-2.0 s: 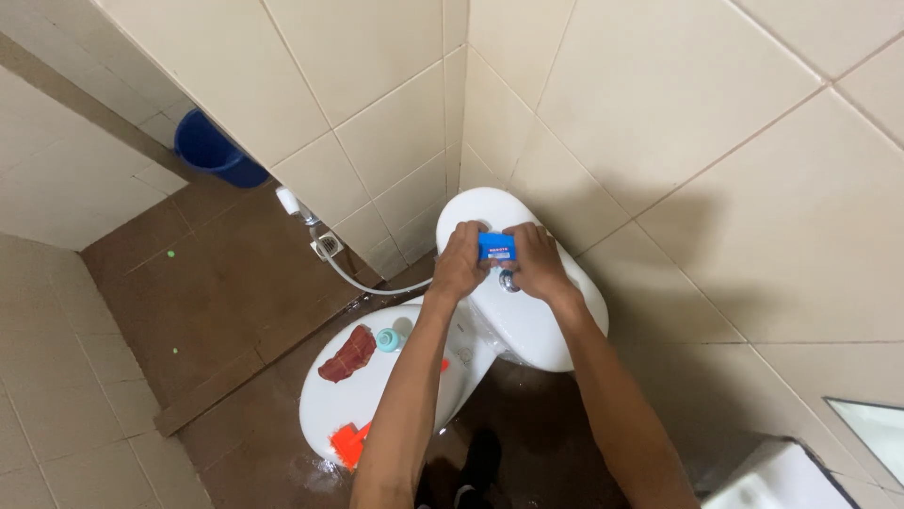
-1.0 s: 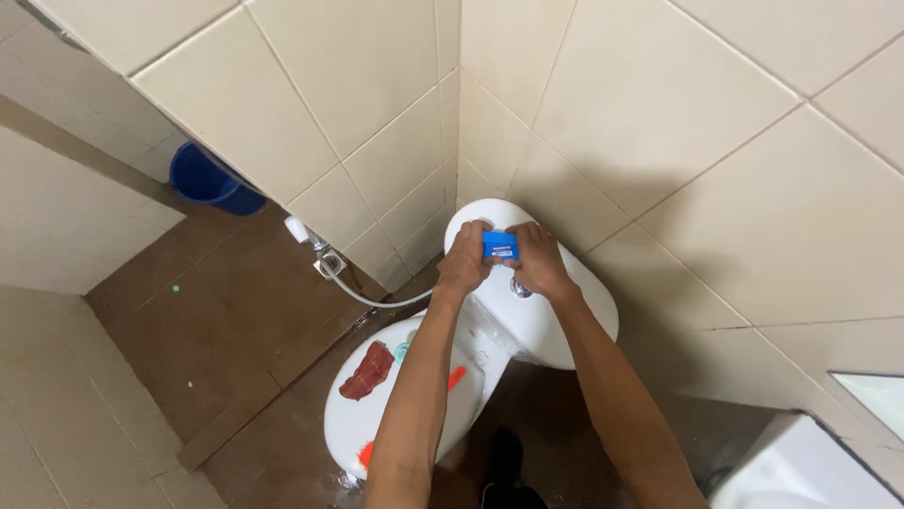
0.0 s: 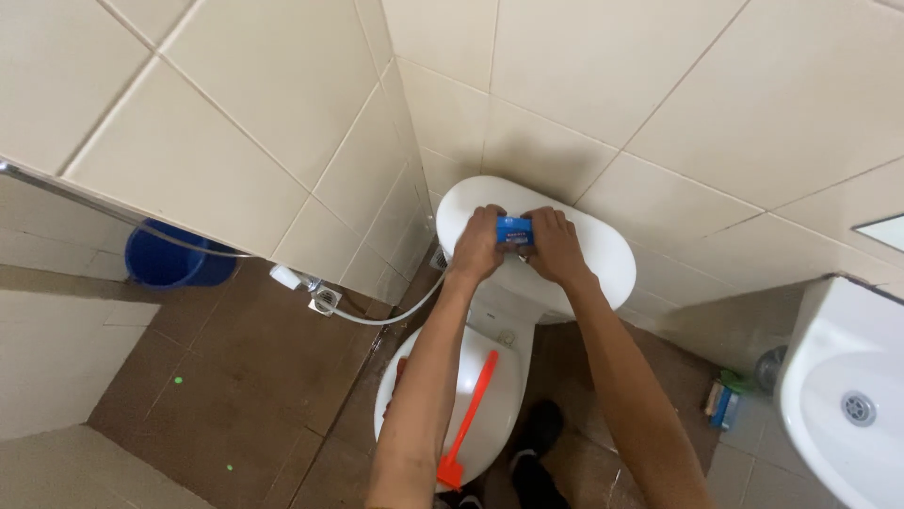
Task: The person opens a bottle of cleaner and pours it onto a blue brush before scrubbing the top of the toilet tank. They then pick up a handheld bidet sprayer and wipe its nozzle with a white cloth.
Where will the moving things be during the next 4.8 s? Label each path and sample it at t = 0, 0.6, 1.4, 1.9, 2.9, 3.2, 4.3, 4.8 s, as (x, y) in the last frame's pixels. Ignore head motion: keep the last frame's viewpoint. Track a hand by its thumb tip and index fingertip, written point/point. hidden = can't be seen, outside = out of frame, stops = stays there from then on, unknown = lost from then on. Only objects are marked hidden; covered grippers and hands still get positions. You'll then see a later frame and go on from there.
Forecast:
blue scrub brush: (514, 230) (504, 192) (468, 139) (466, 150) (413, 117) (409, 112) (448, 97) (481, 85)
left hand: (508, 248)/(501, 213) (504, 210)/(491, 176) (465, 155)/(459, 121) (461, 167)/(461, 132) (409, 132)/(408, 99) (405, 126)/(407, 93) (440, 107)/(446, 74) (476, 96)/(481, 63)
right hand: (524, 255)/(526, 218) (518, 210)/(514, 178) (474, 161)/(482, 126) (469, 174)/(483, 142) (415, 139)/(430, 110) (409, 132)/(425, 105) (448, 121)/(464, 94) (480, 111)/(498, 83)

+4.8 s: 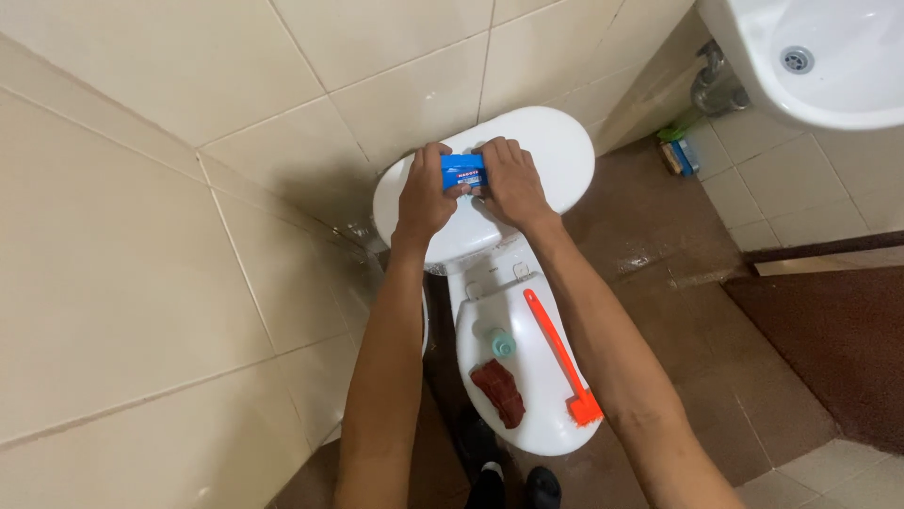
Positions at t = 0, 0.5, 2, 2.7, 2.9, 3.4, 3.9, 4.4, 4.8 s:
blue scrub brush: (463, 171) (464, 166) (465, 294) (477, 502) outside outside outside outside outside
left hand: (470, 186)/(448, 153) (468, 183)/(448, 151) (466, 313)/(451, 283) (466, 508)/(453, 483) outside outside outside outside outside
right hand: (479, 193)/(478, 156) (480, 188)/(476, 148) (486, 312)/(480, 278) outside/(504, 492) outside outside outside outside outside

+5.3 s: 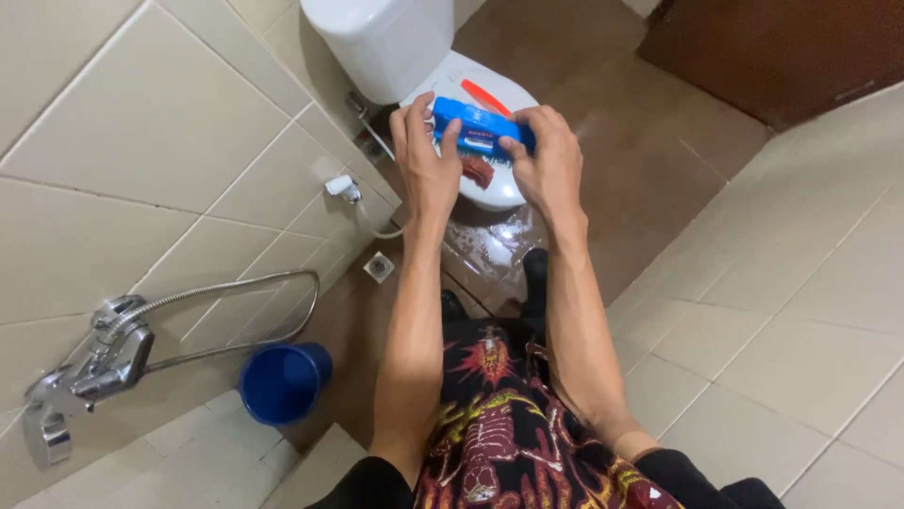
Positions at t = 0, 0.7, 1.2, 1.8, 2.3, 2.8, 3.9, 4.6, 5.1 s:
blue scrub brush: (479, 130) (525, 107) (533, 86) (533, 80) (529, 86) (532, 93) (534, 99) (533, 104) (532, 110)
left hand: (454, 125)/(432, 93) (516, 112)/(482, 78) (533, 100)/(497, 65) (542, 98)/(522, 67) (537, 111)/(517, 70) (538, 118)/(520, 73) (535, 122)/(519, 79) (529, 132)/(524, 79) (527, 140)/(520, 90)
right hand: (504, 140)/(513, 122) (540, 126)/(557, 107) (543, 108)/(562, 89) (543, 110)/(558, 95) (543, 119)/(553, 100) (542, 128)/(554, 105) (544, 137)/(557, 113) stops

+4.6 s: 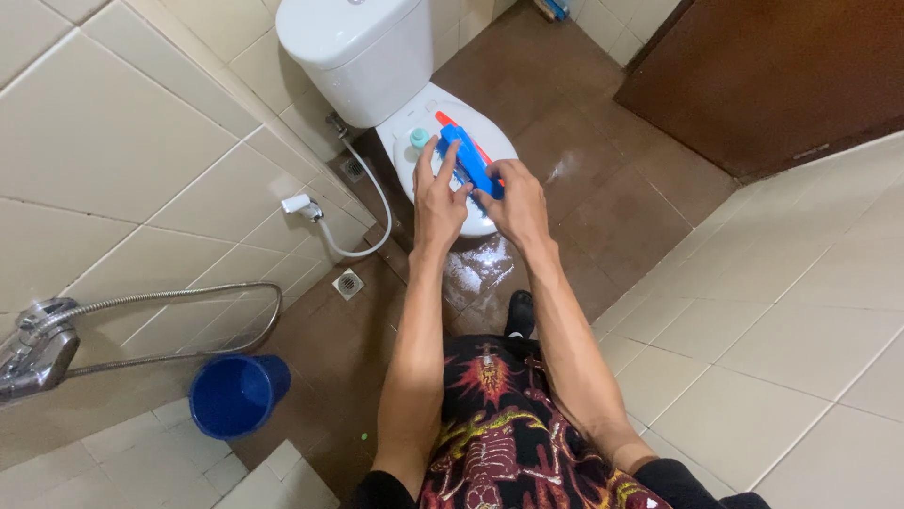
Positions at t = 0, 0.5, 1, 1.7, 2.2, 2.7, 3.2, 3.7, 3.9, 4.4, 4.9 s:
blue scrub brush: (469, 161) (470, 166) (477, 169) (463, 173) (461, 191) (455, 202) (436, 199) (431, 194) (430, 192) (427, 192) (429, 182)
left hand: (466, 186)/(456, 138) (468, 193)/(457, 146) (469, 192)/(463, 148) (439, 171)/(449, 142) (439, 182)/(456, 166) (427, 188)/(450, 171) (415, 181)/(436, 171) (414, 178)/(430, 169) (412, 175)/(430, 168) (401, 174)/(429, 167) (407, 169)/(427, 158)
right hand: (476, 195)/(489, 175) (477, 194)/(490, 175) (486, 198)/(497, 175) (479, 196)/(487, 176) (473, 211)/(483, 193) (469, 225)/(482, 205) (450, 223)/(465, 205) (443, 221)/(458, 205) (444, 218)/(458, 202) (440, 216)/(455, 200) (443, 205)/(454, 191)

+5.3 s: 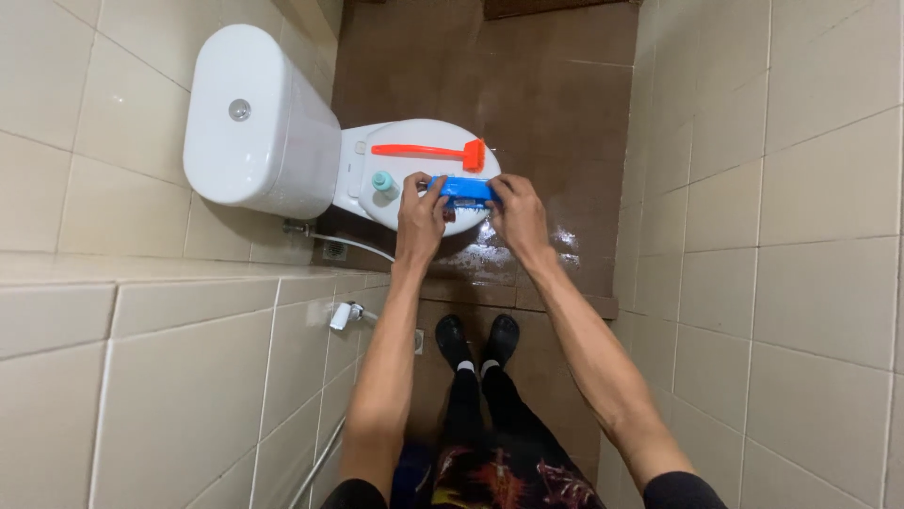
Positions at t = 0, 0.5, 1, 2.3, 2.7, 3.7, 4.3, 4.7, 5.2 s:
blue scrub brush: (463, 191) (454, 187) (443, 181) (436, 189) (436, 190) (439, 193) (437, 180) stops
left hand: (441, 199)/(445, 176) (431, 195)/(435, 175) (429, 189)/(428, 171) (430, 200)/(426, 181) (431, 203)/(426, 185) (437, 205)/(427, 186) (434, 199)/(432, 187) (436, 173)/(432, 159) (450, 188)/(445, 158)
right hand: (490, 201)/(488, 184) (478, 199)/(477, 183) (465, 190)/(466, 173) (453, 195)/(453, 183) (454, 197)/(454, 187) (454, 201)/(454, 189) (461, 192)/(463, 182) (467, 158)/(475, 133) (515, 179)/(529, 134)

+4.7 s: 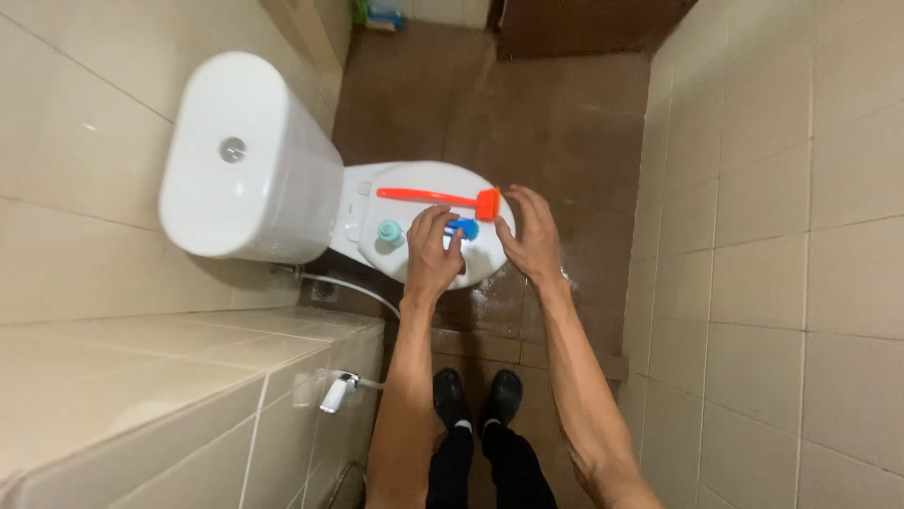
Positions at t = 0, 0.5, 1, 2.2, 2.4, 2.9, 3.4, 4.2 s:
left hand: (458, 234)/(454, 216) (493, 278)/(490, 240) (587, 392)/(577, 349) (520, 496)/(486, 480) (460, 508)/(415, 494) outside outside (300, 491)/(253, 492)
right hand: (497, 219)/(509, 191) (581, 273)/(611, 221) (686, 364)/(754, 304) (597, 451)/(610, 400) (531, 450)/(524, 398) (408, 457)/(367, 417) (350, 474)/(296, 438) (325, 437)/(281, 411)

